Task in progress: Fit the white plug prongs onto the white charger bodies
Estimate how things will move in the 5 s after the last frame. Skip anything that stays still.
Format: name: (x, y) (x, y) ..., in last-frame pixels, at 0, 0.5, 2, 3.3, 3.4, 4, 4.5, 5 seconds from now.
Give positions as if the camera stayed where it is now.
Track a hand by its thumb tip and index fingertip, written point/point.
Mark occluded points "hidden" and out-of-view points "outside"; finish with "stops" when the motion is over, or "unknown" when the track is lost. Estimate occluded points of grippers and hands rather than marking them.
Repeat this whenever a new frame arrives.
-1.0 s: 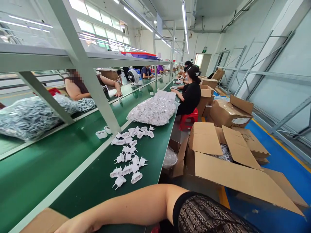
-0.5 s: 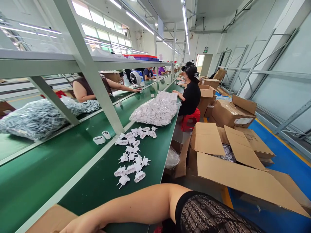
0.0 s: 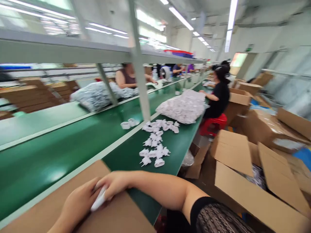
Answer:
white charger body: (125, 125) (125, 125) (97, 139) (67, 217) (64, 221) outside outside outside
white plug prong cap: hidden hidden (64, 195) hidden hidden hidden outside hidden
left hand: (105, 184)/(104, 187) (107, 177)/(96, 189) (103, 138)/(90, 137) (97, 201)/(94, 202) (97, 200)/(93, 203) (97, 201)/(93, 203) (63, 195)/(61, 191) outside
right hand: (103, 206)/(90, 201) (135, 142)/(135, 135) (100, 176)/(103, 169) (86, 200)/(76, 201) (85, 200)/(74, 204) (93, 192)/(84, 200) (124, 171)/(116, 162) (149, 151)/(145, 149)

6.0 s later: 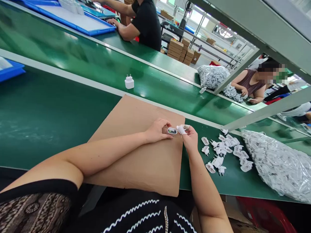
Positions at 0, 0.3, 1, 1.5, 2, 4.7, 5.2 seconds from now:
white plug prong cap: (181, 129) (184, 130) (176, 127) (165, 128) (164, 127) hidden hidden
left hand: (173, 136)/(171, 127) (170, 138)/(173, 122) (172, 137)/(176, 133) (172, 138)/(171, 137) (172, 137)/(171, 137) unknown
right hand: (178, 127)/(180, 127) (179, 131)/(180, 130) (178, 129)/(178, 128) (174, 132)/(173, 130) (176, 131)/(174, 129) (182, 131)/(185, 125) unknown

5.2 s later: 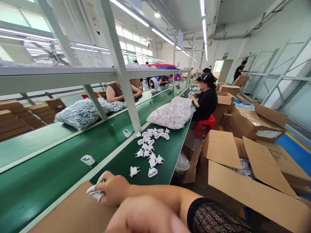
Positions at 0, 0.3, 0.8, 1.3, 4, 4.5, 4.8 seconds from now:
white charger body: (88, 160) (88, 160) (63, 173) (61, 189) hidden hidden hidden
white plug prong cap: (98, 192) (95, 196) (91, 204) (71, 203) hidden hidden hidden

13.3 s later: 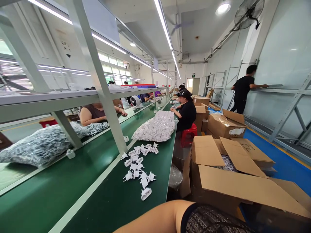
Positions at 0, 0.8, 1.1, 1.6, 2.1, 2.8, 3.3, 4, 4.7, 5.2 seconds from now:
white charger body: hidden (110, 151) (110, 151) (110, 151) (110, 151) (110, 151) (110, 151) (110, 151) (45, 208) outside
white plug prong cap: hidden hidden hidden hidden hidden hidden hidden (110, 186) (73, 227) outside

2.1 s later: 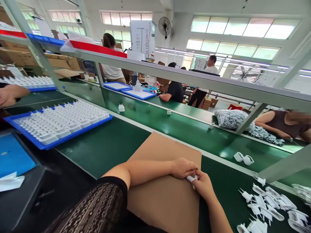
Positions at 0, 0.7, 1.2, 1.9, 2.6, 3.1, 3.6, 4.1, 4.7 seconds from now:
white charger body: (239, 157) (239, 157) (239, 157) (239, 157) (200, 143) (186, 157) (188, 174) (195, 180) (196, 178)
white plug prong cap: hidden hidden hidden (228, 180) (208, 167) (206, 167) (196, 166) (199, 168) (192, 166)
left hand: (194, 174)/(196, 172) (193, 175)/(188, 174) (193, 172)/(194, 170) (193, 168)/(193, 169) (205, 147)/(202, 139) (198, 165)/(193, 157) (192, 177)/(188, 171) (191, 176)/(189, 172) (190, 174)/(190, 170)
right hand: (187, 177)/(189, 178) (187, 178)/(189, 178) (229, 173)/(223, 172) (230, 184)/(229, 177) (204, 165)/(206, 164) (204, 165)/(204, 164) (195, 166)/(196, 162) (196, 167)/(198, 164) (192, 169)/(195, 164)

